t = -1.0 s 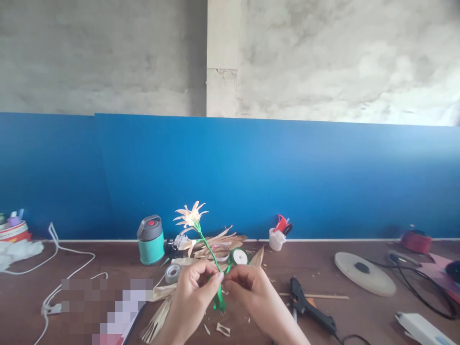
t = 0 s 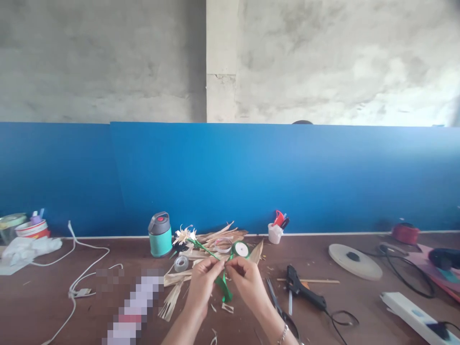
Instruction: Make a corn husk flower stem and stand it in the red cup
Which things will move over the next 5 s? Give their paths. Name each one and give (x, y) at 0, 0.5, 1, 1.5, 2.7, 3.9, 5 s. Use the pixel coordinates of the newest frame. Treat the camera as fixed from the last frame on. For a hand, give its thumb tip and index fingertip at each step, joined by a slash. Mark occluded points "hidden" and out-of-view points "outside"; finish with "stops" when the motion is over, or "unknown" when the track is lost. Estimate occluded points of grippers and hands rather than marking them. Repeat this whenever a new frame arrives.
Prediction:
corn husk flower with green stem: (203, 249) (199, 257) (200, 257) (228, 262) (226, 258) (236, 253) (234, 255)
green satin ribbon: (224, 287) (222, 291) (223, 292) (226, 288) (236, 286) (243, 275) (243, 277)
left hand: (226, 260)/(224, 270) (222, 268)/(221, 280) (222, 266)/(225, 277) (228, 262)/(233, 268) (225, 248)/(229, 251) (237, 252)/(240, 258) (236, 253)/(238, 258)
right hand: (226, 266)/(225, 272) (222, 272)/(224, 280) (226, 272)/(222, 277) (240, 268)/(235, 274) (234, 261)/(237, 276) (246, 247)/(246, 255) (241, 251)/(241, 258)

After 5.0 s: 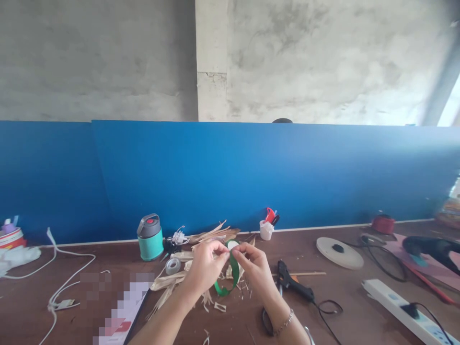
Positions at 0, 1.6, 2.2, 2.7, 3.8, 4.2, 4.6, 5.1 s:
corn husk flower with green stem: (226, 254) (227, 255) (211, 274) (208, 280) (209, 286) stops
green satin ribbon: (234, 275) (237, 277) (234, 275) (227, 278) (230, 285) stops
black hot glue gun: (290, 282) (290, 282) (286, 278) (256, 262) (239, 274) stops
left hand: (228, 252)/(230, 256) (230, 256)/(233, 258) (226, 256)/(227, 255) (216, 263)/(218, 264) (219, 266)/(221, 266) stops
right hand: (233, 249)/(233, 256) (235, 250)/(233, 258) (301, 290)/(290, 277) (251, 264)/(253, 264) (238, 279)/(241, 284) stops

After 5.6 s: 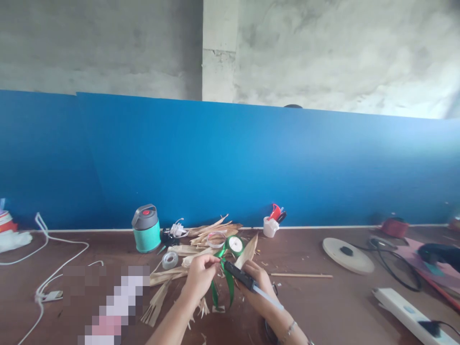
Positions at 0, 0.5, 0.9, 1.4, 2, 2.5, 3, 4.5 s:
corn husk flower with green stem: (208, 284) (208, 283) (208, 284) (208, 284) (208, 284) (206, 283) (199, 288) (186, 287)
green satin ribbon: (230, 284) (230, 283) (230, 284) (231, 283) (230, 283) (228, 277) (227, 273) (228, 289)
black hot glue gun: (241, 276) (241, 276) (242, 275) (244, 275) (244, 275) (249, 269) (285, 276) (289, 283)
right hand: (240, 280)/(242, 286) (240, 280)/(242, 287) (241, 279)/(242, 285) (242, 278)/(242, 284) (241, 277)/(243, 285) (252, 273)/(248, 272) (302, 287)/(287, 275) (227, 268)/(226, 278)

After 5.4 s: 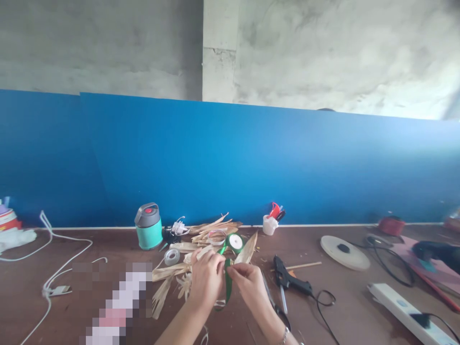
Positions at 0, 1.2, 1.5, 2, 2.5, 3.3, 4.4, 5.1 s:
green satin ribbon: (228, 283) (227, 282) (228, 283) (227, 282) (227, 282) (229, 283) (232, 293) (228, 288)
right hand: (227, 268)/(226, 277) (227, 268)/(225, 277) (227, 267)/(225, 277) (225, 270)/(223, 275) (228, 269)/(223, 274) (230, 273)/(226, 277) (231, 281)/(235, 281) (227, 269)/(229, 272)

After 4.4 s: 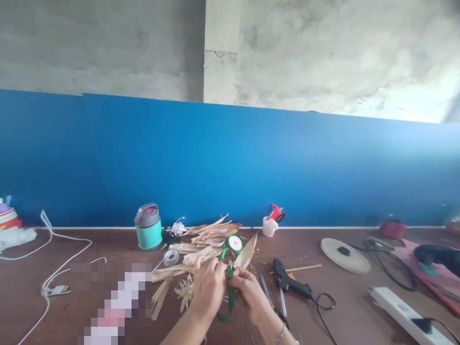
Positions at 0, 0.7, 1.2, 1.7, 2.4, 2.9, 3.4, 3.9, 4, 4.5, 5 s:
corn husk flower with green stem: (188, 289) (189, 291) (188, 290) (190, 289) (191, 276) (191, 272) (190, 275) stops
green satin ribbon: (231, 295) (227, 290) (228, 286) (231, 280) (231, 284) (231, 283) (228, 292) stops
right hand: (230, 283)/(235, 283) (226, 270)/(228, 274) (227, 267)/(229, 277) (231, 267)/(233, 275) (234, 269)/(233, 275) (234, 268)/(233, 277) (233, 270)/(231, 276) (229, 268)/(228, 275) (229, 268)/(229, 276) (232, 265)/(231, 277) (234, 269)/(233, 277)

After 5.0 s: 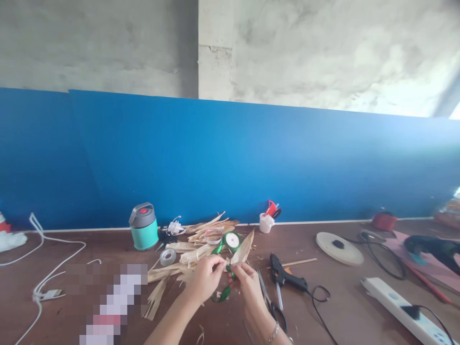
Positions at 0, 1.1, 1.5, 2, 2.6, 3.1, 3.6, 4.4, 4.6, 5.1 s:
corn husk flower with green stem: (187, 276) (183, 279) (183, 279) (181, 284) (193, 301) (196, 302) (191, 295) (179, 288) (178, 283) (196, 281)
green satin ribbon: (226, 289) (227, 289) (226, 291) (224, 296) (224, 297) (224, 299) (224, 274) (217, 287) (215, 282) (215, 281)
left hand: (224, 262)/(229, 271) (221, 266)/(233, 268) (225, 263)/(230, 271) (222, 264)/(225, 273) (221, 263)/(222, 268) (220, 259)/(219, 264) (213, 253)/(212, 259) (214, 265)/(221, 270) (213, 263)/(219, 268) (211, 264)/(217, 265)
right hand: (231, 266)/(230, 274) (231, 267)/(230, 271) (229, 266)/(229, 273) (224, 265)/(225, 277) (224, 268)/(225, 270) (225, 266)/(227, 274) (239, 256)/(236, 260) (227, 263)/(219, 269) (225, 261)/(221, 270) (226, 260)/(218, 267)

